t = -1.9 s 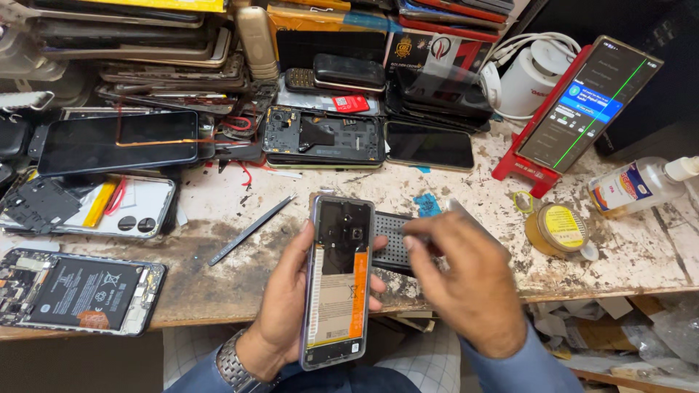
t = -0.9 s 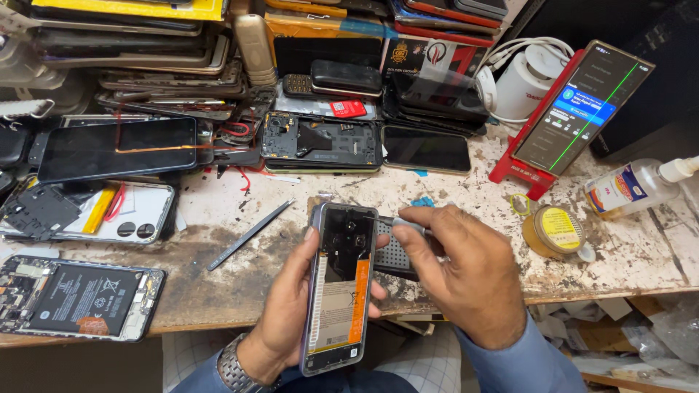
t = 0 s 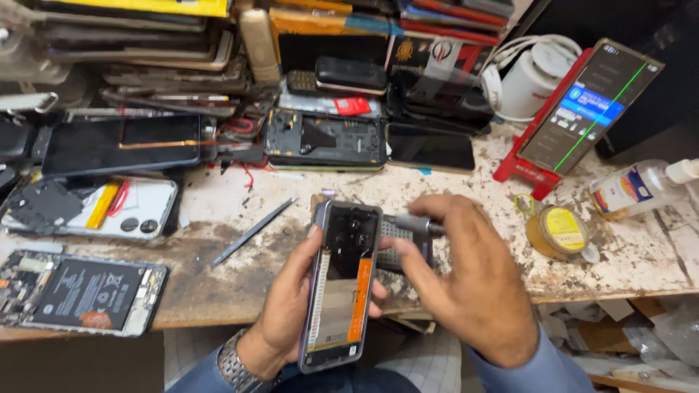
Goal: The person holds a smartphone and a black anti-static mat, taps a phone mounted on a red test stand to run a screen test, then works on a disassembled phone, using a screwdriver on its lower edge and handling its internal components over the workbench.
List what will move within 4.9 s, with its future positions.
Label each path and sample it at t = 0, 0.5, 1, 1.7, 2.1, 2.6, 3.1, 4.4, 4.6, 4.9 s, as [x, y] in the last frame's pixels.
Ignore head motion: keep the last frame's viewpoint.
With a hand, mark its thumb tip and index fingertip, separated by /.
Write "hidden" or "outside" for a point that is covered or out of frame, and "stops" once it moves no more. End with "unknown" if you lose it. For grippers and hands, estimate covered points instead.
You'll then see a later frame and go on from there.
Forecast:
silver precision screwdriver: [421, 225] [415, 243] [425, 233] [414, 222] [409, 220] [416, 220] [408, 224] [421, 264] [401, 258] [372, 261]
left hand: [313, 230]/[382, 241] [312, 223]/[380, 232] [313, 224]/[380, 229] [317, 228]/[389, 244] [320, 228]/[390, 245] [318, 230]/[383, 249] [315, 227]/[389, 246] [302, 220]/[376, 227] [304, 223]/[379, 244] [306, 226]/[369, 243]
right hand: [406, 237]/[419, 206] [407, 245]/[409, 233] [414, 238]/[418, 222] [391, 221]/[396, 208] [395, 235]/[403, 202] [399, 232]/[411, 185] [404, 233]/[407, 214] [416, 271]/[424, 252] [400, 267]/[405, 247] [373, 272]/[374, 251]

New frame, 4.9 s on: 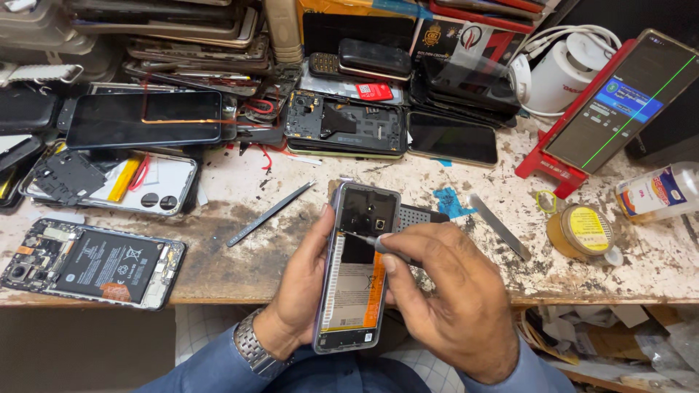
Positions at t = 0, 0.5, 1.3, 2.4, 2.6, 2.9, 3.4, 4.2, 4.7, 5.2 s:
opened smartphone with orange battery tab: [357, 267] [358, 268] [360, 270] [352, 266] [352, 266] [347, 263] [345, 262] [307, 239] [305, 236] [307, 230]
silver precision screwdriver: [391, 249] [394, 250] [403, 245] [443, 239] [456, 236] [466, 249] [458, 256] [464, 248] [461, 250] [360, 321]
left hand: [323, 211]/[386, 232] [327, 212]/[385, 234] [329, 214]/[387, 246] [322, 205]/[396, 218] [316, 206]/[386, 210] [310, 203]/[384, 209] [304, 202]/[383, 205] [248, 188]/[334, 177] [243, 189]/[325, 173] [250, 191]/[324, 174]
right hand: [391, 261]/[394, 239] [385, 262]/[391, 230] [396, 259]/[405, 223] [426, 243]/[429, 228] [450, 243]/[456, 230] [456, 248]/[467, 233] [455, 257]/[468, 244] [465, 248]/[470, 245] [464, 251]/[470, 245] [359, 329]/[364, 315]

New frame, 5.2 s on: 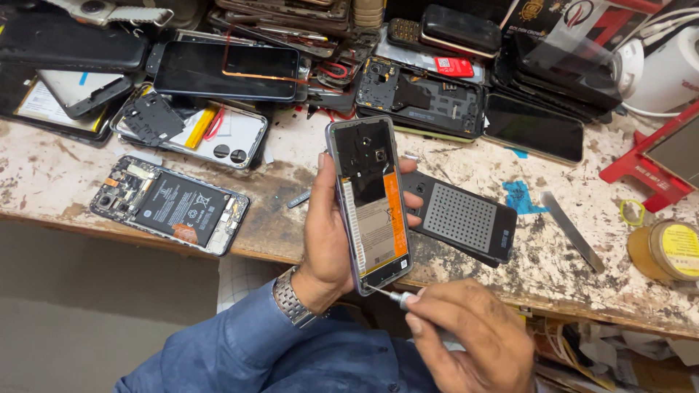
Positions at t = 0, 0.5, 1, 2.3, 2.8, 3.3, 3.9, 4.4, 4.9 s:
opened smartphone with orange battery tab: [370, 204] [371, 205] [381, 200] [386, 196] [422, 214] [402, 195] [402, 191] [403, 189] [400, 177]
silver precision screwdriver: [415, 305] [411, 303] [424, 300] [446, 283] [490, 248] [468, 289] [431, 300] [432, 296] [439, 287]
left hand: [320, 156]/[395, 149] [325, 159]/[394, 148] [336, 154]/[406, 146] [341, 141]/[410, 137] [397, 153]/[457, 163] [363, 131]/[436, 140] [359, 128]/[435, 133] [363, 131]/[432, 131] [355, 116]/[427, 118]
right hand: [412, 312]/[421, 299] [408, 312]/[416, 301] [417, 315]/[423, 271] [447, 298]/[455, 286] [477, 253]/[484, 234] [467, 294]/[480, 282] [426, 314]/[435, 296] [430, 313]/[436, 291] [434, 297]/[441, 269]

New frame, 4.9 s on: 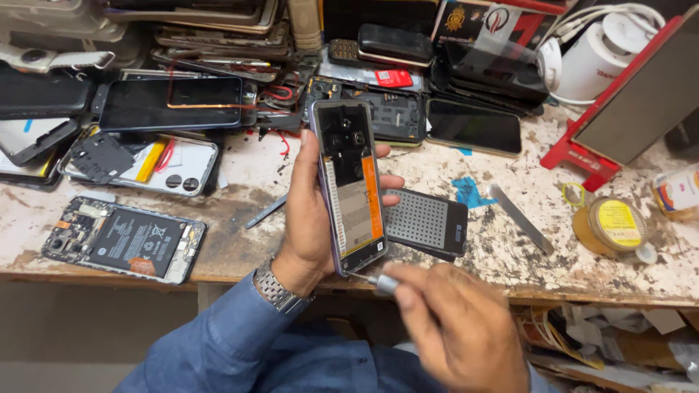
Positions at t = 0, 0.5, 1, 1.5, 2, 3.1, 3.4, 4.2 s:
opened smartphone with orange battery tab: [351, 187] [347, 184] [345, 181] [339, 199] [369, 206] [346, 188] [344, 185] [340, 183]
silver precision screwdriver: [393, 287] [394, 284] [395, 279] [444, 249] [462, 253] [399, 279] [396, 269] [399, 275]
left hand: [298, 134]/[368, 128] [296, 134]/[364, 124] [294, 132]/[362, 122] [299, 145]/[363, 141] [335, 151]/[394, 156] [293, 139]/[368, 129] [289, 133]/[364, 125] [282, 133]/[361, 124]
right hand: [391, 298]/[393, 269] [399, 293]/[397, 265] [391, 290]/[399, 261] [434, 255]/[437, 242] [449, 259]/[457, 242] [394, 287]/[398, 260] [399, 293]/[393, 269] [398, 287]/[400, 261]

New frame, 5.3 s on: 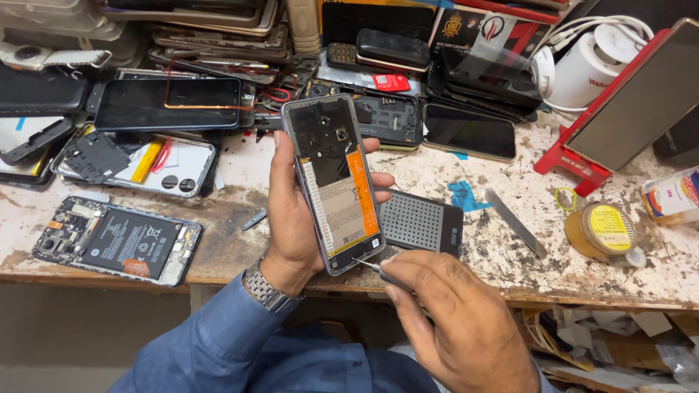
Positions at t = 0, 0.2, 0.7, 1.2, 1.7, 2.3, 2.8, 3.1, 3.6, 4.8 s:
silver precision screwdriver: [394, 278] [399, 276] [399, 277] [395, 272] [404, 272] [401, 274] [401, 272] [398, 268] [398, 265] [409, 257]
right hand: [391, 291]/[393, 265] [390, 290]/[399, 260] [389, 291]/[402, 260] [394, 293]/[394, 273] [405, 291]/[406, 274] [400, 288]/[404, 267] [394, 279]/[401, 255] [399, 280]/[398, 260] [399, 281]/[403, 254] [410, 273]/[410, 257]

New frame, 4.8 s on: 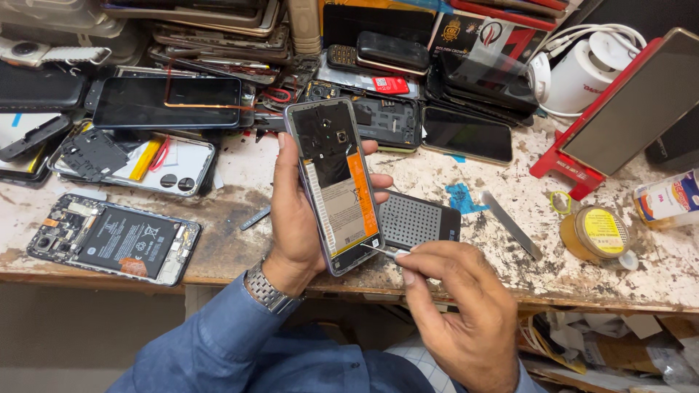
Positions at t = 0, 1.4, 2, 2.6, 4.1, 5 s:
silver precision screwdriver: [408, 259] [408, 263] [406, 260] [400, 258] [394, 256] [410, 251]
left hand: [277, 138]/[354, 125] [279, 138]/[356, 126] [273, 140]/[353, 130] [277, 144]/[351, 130] [271, 146]/[343, 130] [264, 144]/[341, 127]
right hand: [409, 274]/[410, 259] [404, 277]/[407, 247] [411, 274]/[416, 249] [404, 272]/[399, 246] [386, 273]/[387, 244] [400, 257]/[414, 241]

